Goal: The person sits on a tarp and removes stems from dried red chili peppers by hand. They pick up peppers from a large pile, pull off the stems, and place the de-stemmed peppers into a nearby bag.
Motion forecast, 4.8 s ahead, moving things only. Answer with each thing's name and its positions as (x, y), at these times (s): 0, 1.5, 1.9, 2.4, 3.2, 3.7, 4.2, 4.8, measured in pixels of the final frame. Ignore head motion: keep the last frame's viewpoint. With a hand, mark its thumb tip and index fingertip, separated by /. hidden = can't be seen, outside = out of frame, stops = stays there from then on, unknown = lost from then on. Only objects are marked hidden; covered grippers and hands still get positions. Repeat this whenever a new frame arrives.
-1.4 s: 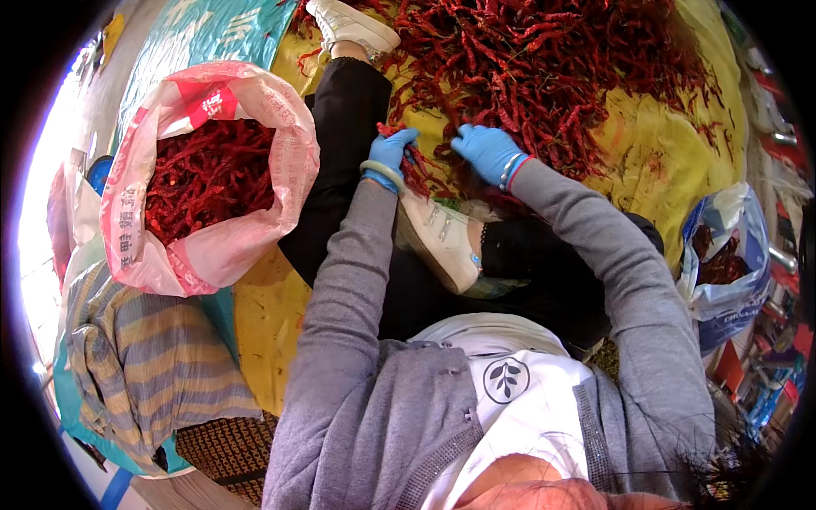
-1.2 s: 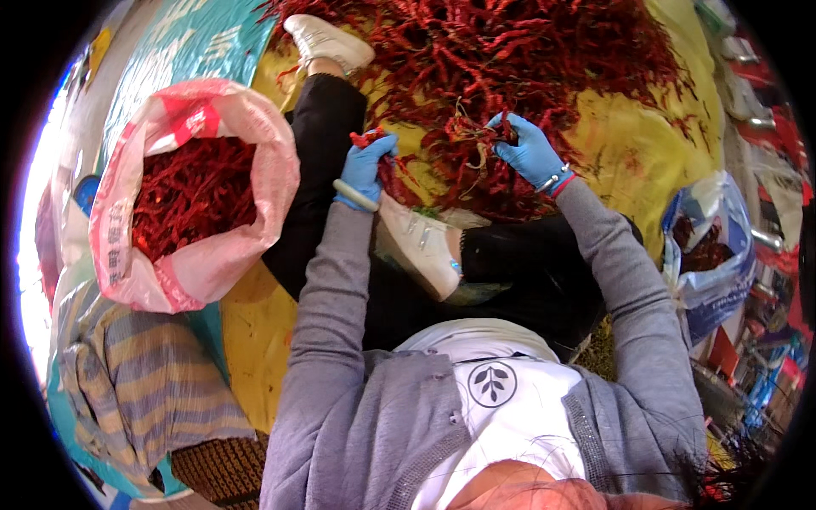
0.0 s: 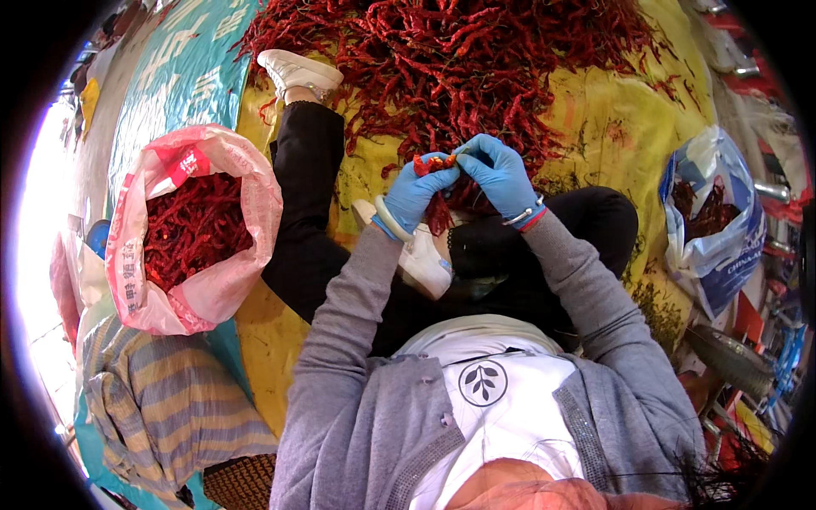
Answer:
bunch of dried red chilies: (436, 186) (468, 274) (443, 256) (467, 221) (481, 253) (452, 247) (461, 184) (452, 187)
dark discolored chili: hidden hidden hidden (483, 189) (500, 230) hidden hidden hidden
left hand: (452, 168)/(459, 161) (495, 270)/(497, 271) (460, 232)/(454, 232) (484, 196)/(490, 188) (486, 216)/(497, 212) (456, 215)/(463, 214) (473, 187)/(465, 179) (468, 176)/(466, 172)
right hand: (462, 157)/(460, 153) (534, 272)/(527, 276) (470, 160)/(484, 151) (496, 180)/(492, 182) (514, 255)/(516, 248) (607, 174)/(595, 167) (557, 117)/(552, 116) (489, 160)/(497, 162)

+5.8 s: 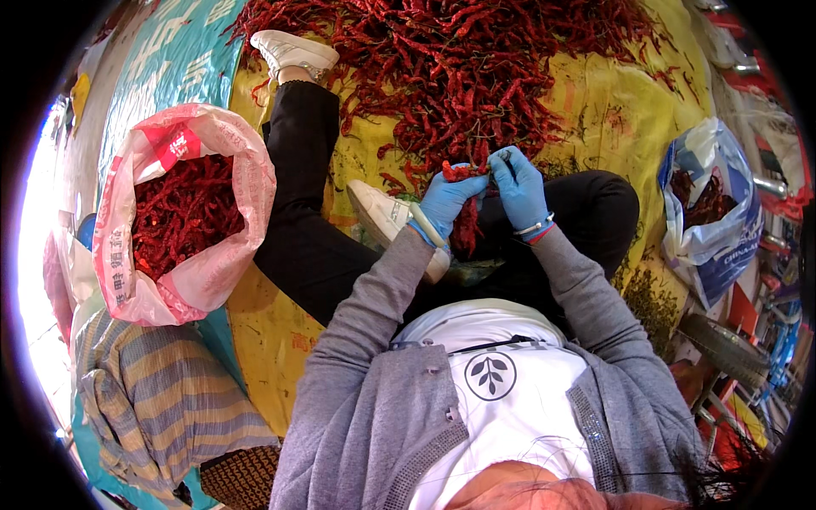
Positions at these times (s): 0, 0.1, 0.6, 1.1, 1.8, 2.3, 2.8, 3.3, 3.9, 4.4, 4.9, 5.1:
bunch of dried red chilies: (463, 201) (465, 202) (465, 198) (464, 203) (459, 203) (457, 211) (454, 220) (457, 219) (463, 232) (466, 223) (491, 245) (476, 254)
left hand: (484, 178)/(484, 174) (488, 181)/(488, 178) (486, 180)/(488, 175) (484, 182)/(484, 175) (474, 174)/(472, 177) (481, 190)/(481, 187) (484, 212)/(484, 205) (485, 202)/(486, 195) (484, 209)/(489, 202) (495, 218)/(498, 207) (524, 242)/(525, 239) (504, 260)/(508, 245)
right hand: (494, 159)/(492, 162) (496, 160)/(494, 164) (499, 156)/(496, 167) (492, 166)/(490, 169) (493, 174)/(494, 178) (484, 165)/(481, 163) (493, 190)/(487, 187) (490, 180)/(493, 190) (494, 187)/(491, 190) (494, 179)/(491, 188) (575, 255)/(561, 223) (521, 229)/(520, 219)

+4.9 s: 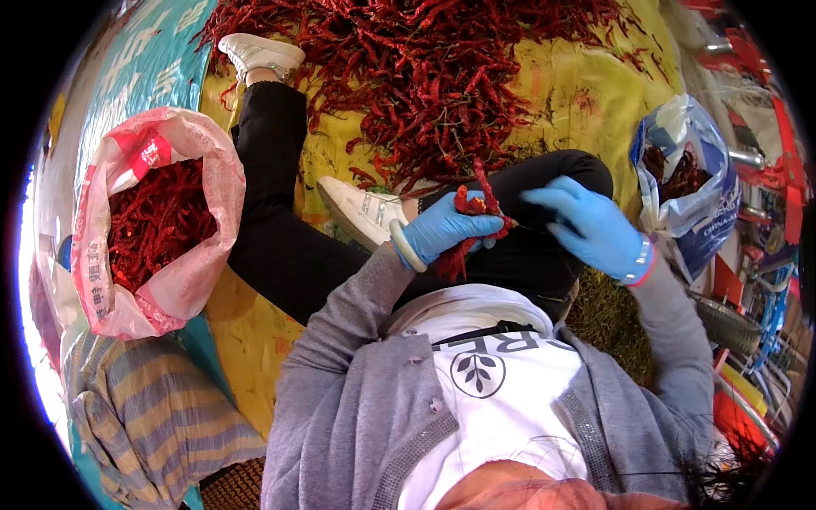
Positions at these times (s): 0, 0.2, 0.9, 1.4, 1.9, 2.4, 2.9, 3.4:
bunch of dried red chilies: (467, 227) (452, 236) (452, 217) (440, 224) (532, 307) (128, 209) hidden hidden
left hand: (500, 221)/(501, 219) (481, 240)/(484, 226) (463, 196)/(463, 184) (458, 209)/(461, 202) (535, 325)/(547, 313) (133, 216)/(119, 187) (452, 143)/(433, 124) (442, 134)/(435, 127)
right hand: (553, 231)/(537, 200) (496, 209)/(495, 198) (473, 199)/(475, 197) (469, 181)/(465, 185) (544, 205)/(541, 207) (482, 149)/(465, 137) (472, 132)/(465, 125) (484, 111)/(477, 111)

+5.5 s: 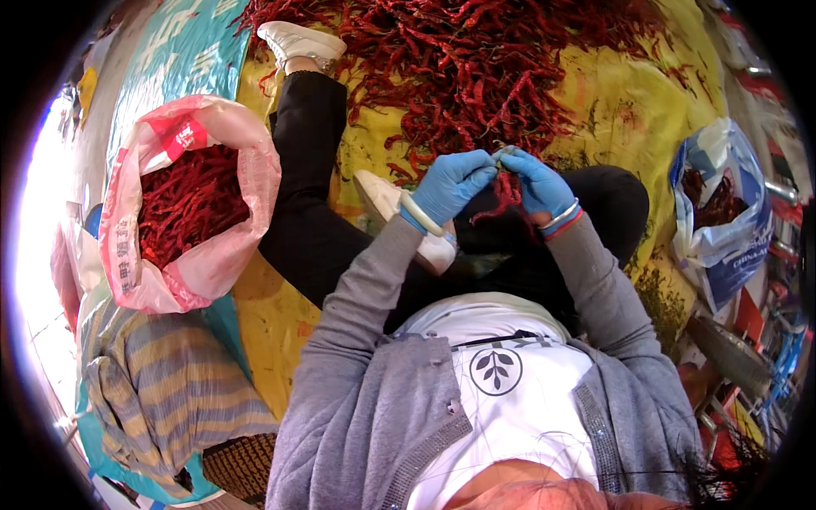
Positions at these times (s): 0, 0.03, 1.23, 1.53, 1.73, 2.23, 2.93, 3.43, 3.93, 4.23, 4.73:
tied cluster of red chilies: (505, 189) (505, 189) (507, 200) (503, 198) (502, 199) (515, 189) (510, 215) (497, 190) (522, 209) (521, 210) (560, 266)
left hand: (496, 176)/(496, 173) (495, 178)/(495, 175) (508, 188)/(509, 192) (511, 201)/(514, 211) (510, 207)/(512, 217) (501, 202)/(498, 203) (201, 193)/(204, 187) (491, 218)/(492, 205) (515, 222)/(519, 225) (524, 226)/(528, 231) (568, 293)/(564, 290)
right hand: (503, 157)/(495, 151) (504, 159)/(496, 153) (510, 167)/(511, 168) (508, 173)/(512, 176) (503, 171)/(501, 176) (507, 174)/(513, 182) (501, 177)/(501, 183) (504, 152)/(498, 161) (525, 169)/(520, 179) (525, 174)/(522, 179) (561, 239)/(555, 247)

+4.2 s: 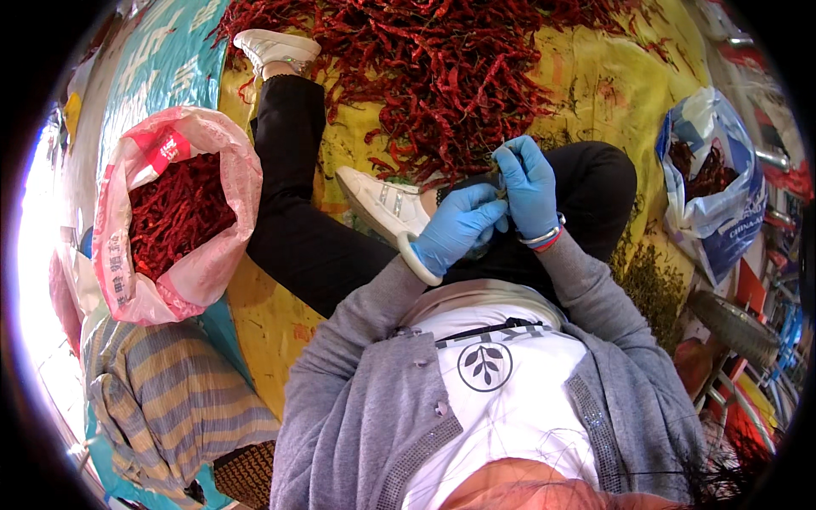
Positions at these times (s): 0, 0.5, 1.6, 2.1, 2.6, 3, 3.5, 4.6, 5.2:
tied cluster of red chilies: (501, 189) (547, 243) hidden hidden hidden hidden hidden hidden hidden
small handful of dried red chilies: hidden hidden (447, 209) (402, 173) (428, 152) (438, 167) (428, 170) (340, 185) (401, 171)
left hand: (505, 205)/(510, 210) (557, 270)/(554, 266) (463, 218)/(460, 215) (416, 176)/(420, 175) (442, 153)/(442, 148) (452, 167)/(455, 159) (441, 164)/(448, 162) (362, 176)/(363, 170) (416, 165)/(420, 164)
right hand: (501, 152)/(500, 158) (546, 215)/(540, 224) (537, 182)/(537, 173) (458, 146)/(461, 140) (464, 133)/(463, 140) (452, 149)/(453, 153) (467, 145)/(467, 151) (425, 188)/(422, 182) (411, 151)/(408, 148)

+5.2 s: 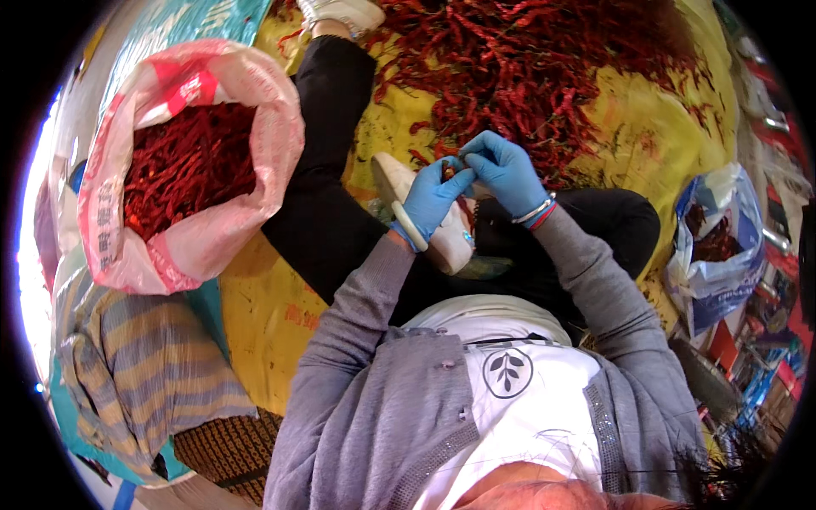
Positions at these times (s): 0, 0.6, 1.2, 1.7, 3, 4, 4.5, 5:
small handful of dried red chilies: (450, 173) (559, 257) (578, 284) (508, 205) (536, 191) (562, 243) (629, 291) (525, 206)
left hand: (468, 172)/(471, 171) (554, 255)/(556, 248) (578, 279)/(572, 275) (528, 192)/(523, 188) (555, 201)/(561, 197) (569, 253)/(574, 244) (627, 296)/(632, 286) (551, 215)/(544, 213)
right hand: (469, 157)/(466, 153) (570, 239)/(565, 248) (604, 243)/(612, 248) (560, 170)/(550, 162) (561, 169)/(555, 176) (584, 220)/(579, 240) (640, 261)/(647, 272) (570, 101)/(576, 109)

